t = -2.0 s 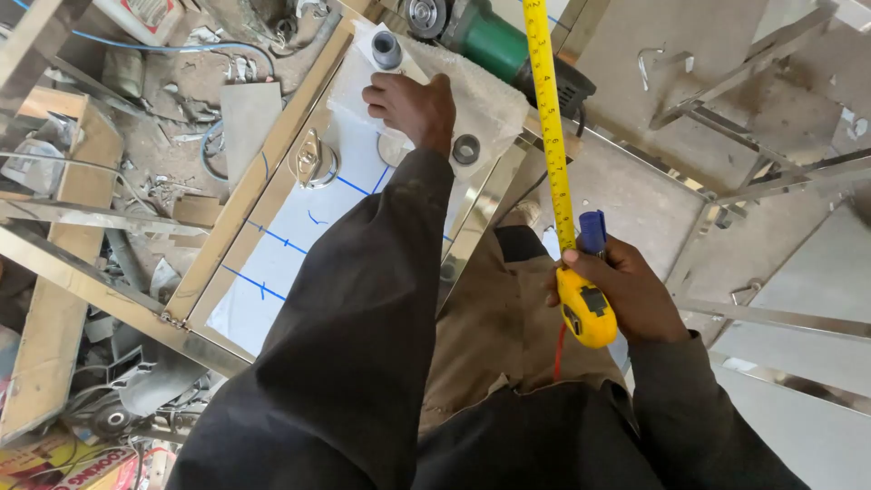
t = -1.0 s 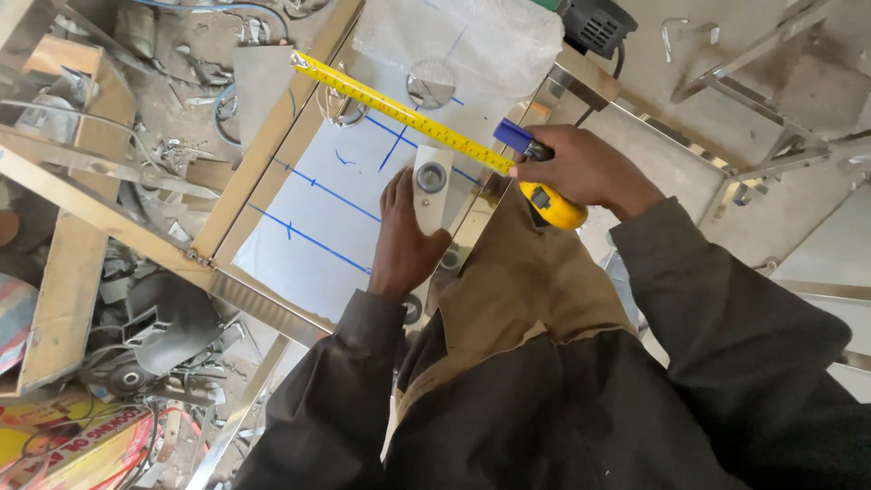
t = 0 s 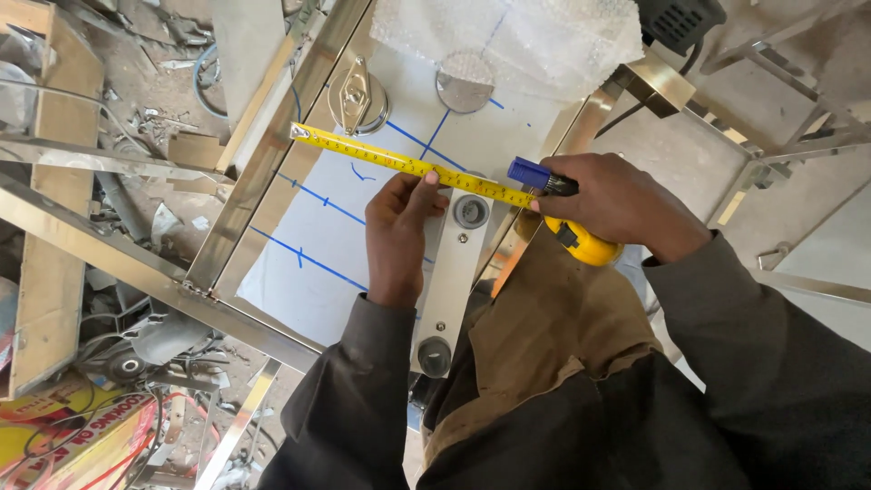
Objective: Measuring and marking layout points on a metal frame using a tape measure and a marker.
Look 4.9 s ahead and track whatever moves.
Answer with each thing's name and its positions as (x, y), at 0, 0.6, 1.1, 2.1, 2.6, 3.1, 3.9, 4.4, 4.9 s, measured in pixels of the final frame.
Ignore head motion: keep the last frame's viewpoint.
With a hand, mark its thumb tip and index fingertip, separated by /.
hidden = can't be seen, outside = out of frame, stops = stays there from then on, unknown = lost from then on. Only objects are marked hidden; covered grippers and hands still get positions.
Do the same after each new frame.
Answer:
yellow tape measure: (581, 240) (581, 230) (592, 259) (593, 258) (591, 260) (596, 255) (589, 265) stops
blue-capped marker: (542, 178) (543, 173) (550, 196) (558, 196) (555, 199) (567, 190) (555, 202) stops
left hand: (436, 178)/(438, 170) (445, 172)/(443, 172) (436, 183)/(446, 184) (442, 183)/(455, 181) (457, 188)/(466, 182) (435, 181)/(440, 169) (458, 193)/(460, 195) stops
right hand: (529, 205)/(534, 172) (532, 194)/(540, 166) (542, 219)/(535, 190) (547, 218)/(543, 211) (543, 220)/(547, 210) (552, 212)/(553, 201) (548, 219)/(560, 221) (544, 222)/(562, 223) (546, 224)/(572, 231)

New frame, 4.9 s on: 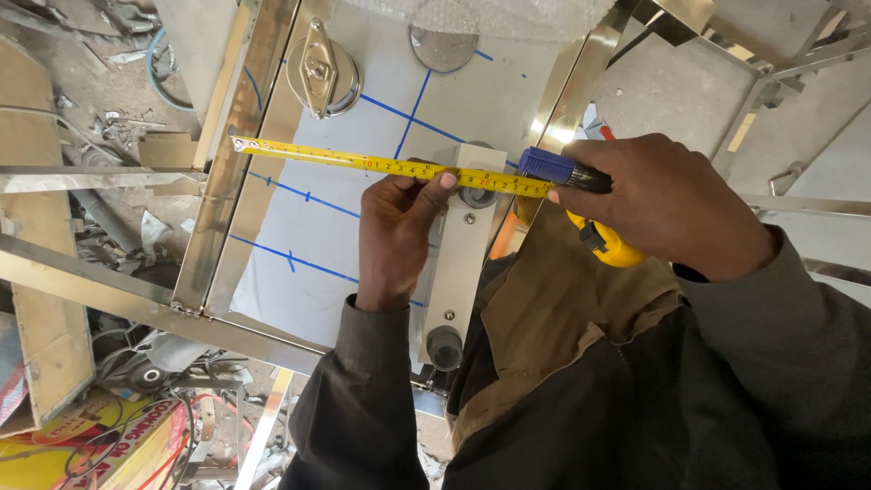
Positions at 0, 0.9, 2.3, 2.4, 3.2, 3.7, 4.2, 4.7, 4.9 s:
yellow tape measure: (606, 241) (600, 223) (624, 228) (633, 230) (643, 247) (637, 242) stops
blue-capped marker: (565, 171) (564, 155) (587, 160) (598, 160) (607, 179) (596, 177) stops
left hand: (454, 181)/(458, 175) (447, 149)/(450, 170) (470, 130)/(466, 134) (463, 122)/(453, 123) (473, 148)/(468, 155) (479, 150)/(484, 160) (478, 153)/(481, 164) (471, 154)/(478, 163) (468, 152)/(472, 159)
right hand: (557, 196)/(587, 199) (552, 180)/(564, 174) (578, 182)/(571, 159) (587, 185)/(580, 161) (601, 205)/(603, 183) (593, 196)/(590, 184) (604, 198)/(599, 186) (597, 198)/(598, 192) (595, 193)/(595, 190)

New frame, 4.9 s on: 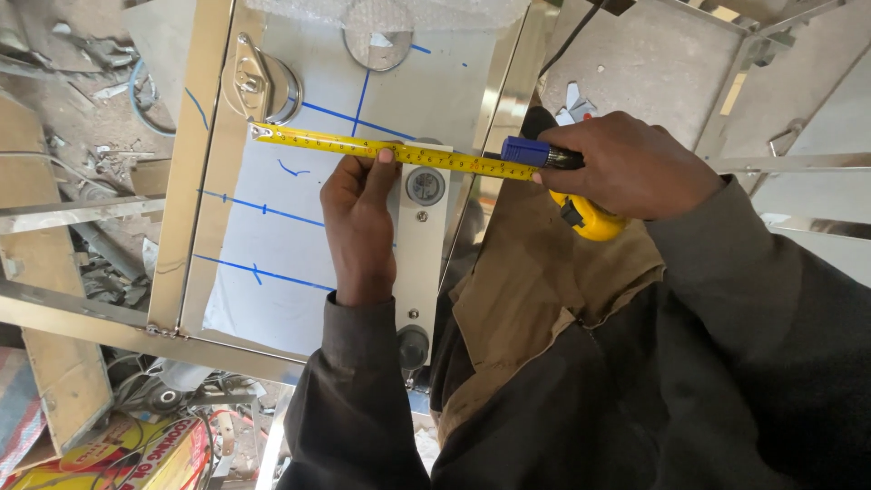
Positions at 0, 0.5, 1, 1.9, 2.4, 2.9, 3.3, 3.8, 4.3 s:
left hand: (394, 148)/(404, 154) (380, 159)/(392, 158) (378, 161)/(391, 153) (375, 160)/(389, 165) (374, 161)/(386, 175) (373, 162)/(386, 176) (375, 162)/(387, 172) stops
right hand: (537, 176)/(543, 172) (533, 175)/(535, 164) (531, 176)/(530, 160) (530, 175)/(536, 162) (528, 174)/(532, 156) (526, 175)/(526, 154) (528, 175)/(531, 159) (529, 178)/(538, 163) (529, 176)/(533, 158)

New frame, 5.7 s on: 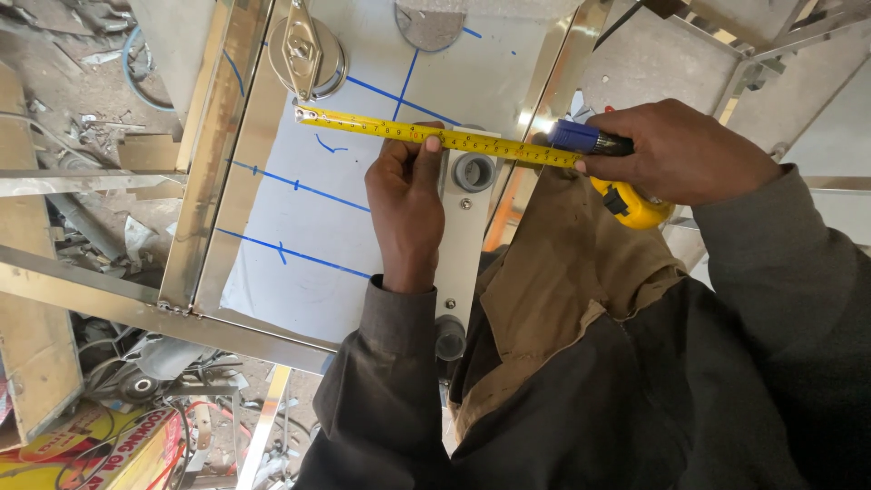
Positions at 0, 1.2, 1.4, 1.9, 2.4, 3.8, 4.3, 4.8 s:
yellow tape measure: (631, 203) (619, 200) (608, 196) (591, 190) (589, 190) (650, 182) (673, 188) (679, 196)
blue-capped marker: (591, 139) (578, 136) (567, 132) (547, 127) (544, 129) (614, 119) (637, 125) (646, 130)
left hand: (437, 138)/(442, 150) (416, 137)/(430, 142) (407, 136)/(421, 138) (429, 140)/(440, 142) (431, 140)/(443, 145) (436, 109)/(448, 112) (448, 116)/(456, 118) (463, 119)/(466, 120)
right hand: (581, 166)/(579, 151) (569, 165)/(571, 156) (561, 162)/(576, 156) (542, 151)/(545, 143) (540, 150)/(552, 152) (603, 146)/(606, 138) (623, 146)/(624, 145) (632, 155)/(641, 155)

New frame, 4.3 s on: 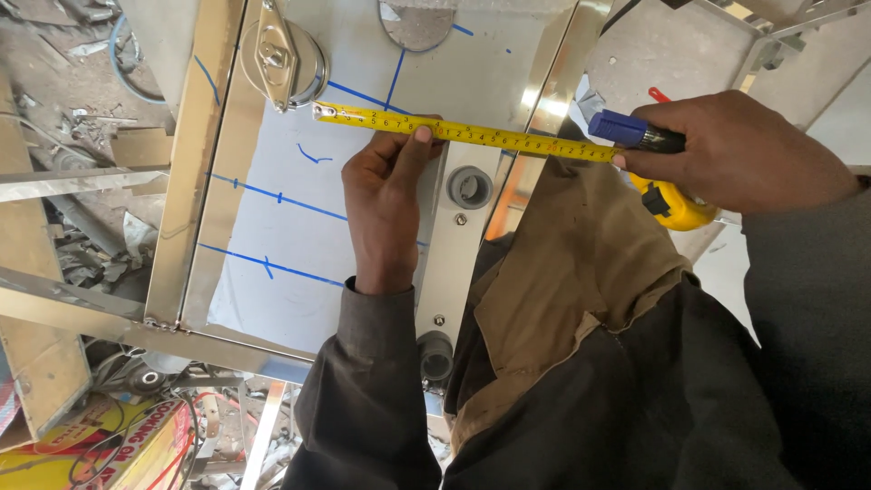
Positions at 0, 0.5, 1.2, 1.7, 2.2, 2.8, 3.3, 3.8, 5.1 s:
left hand: (428, 134)/(437, 133) (444, 136)/(448, 135) stops
right hand: (620, 157)/(622, 154) (630, 166)/(640, 164) (629, 171)/(635, 158) (630, 176)/(641, 172) (629, 178)/(639, 163) (630, 176)/(640, 170) (629, 176)/(648, 176) (630, 177)/(642, 174) (631, 179)/(638, 171)

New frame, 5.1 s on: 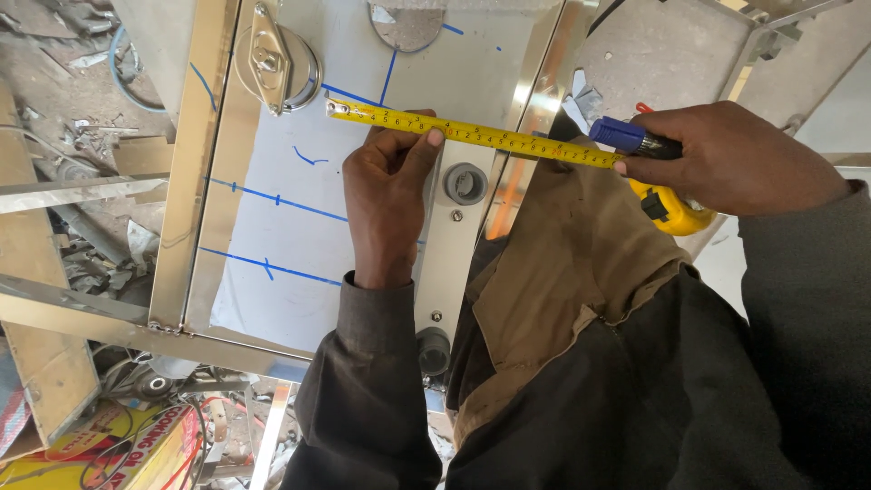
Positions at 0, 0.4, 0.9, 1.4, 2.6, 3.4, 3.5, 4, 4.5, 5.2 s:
yellow tape measure: (670, 208) (668, 208) (668, 208) (667, 208) (669, 208) (668, 208) (668, 209) (668, 210) (671, 210) (696, 230)
blue-capped marker: (634, 139) (633, 138) (632, 138) (633, 138) (634, 138) (633, 139) (633, 140) (634, 139) (636, 139) (658, 160)
left hand: (439, 135)/(441, 131) (439, 134)/(440, 133) (440, 133)/(440, 132) (439, 134)/(440, 133) (440, 133)/(443, 135) (441, 134)/(442, 133) (441, 135)/(442, 134) (440, 136)/(440, 130) (439, 135)/(442, 136) (428, 186)/(439, 172)
right hand: (623, 170)/(630, 162) (620, 170)/(633, 168) (621, 172)/(634, 159) (620, 172)/(633, 159) (622, 172)/(631, 162) (623, 172)/(638, 166) (621, 172)/(630, 162) (621, 171)/(630, 160) (623, 172)/(629, 146) (639, 193)/(656, 185)

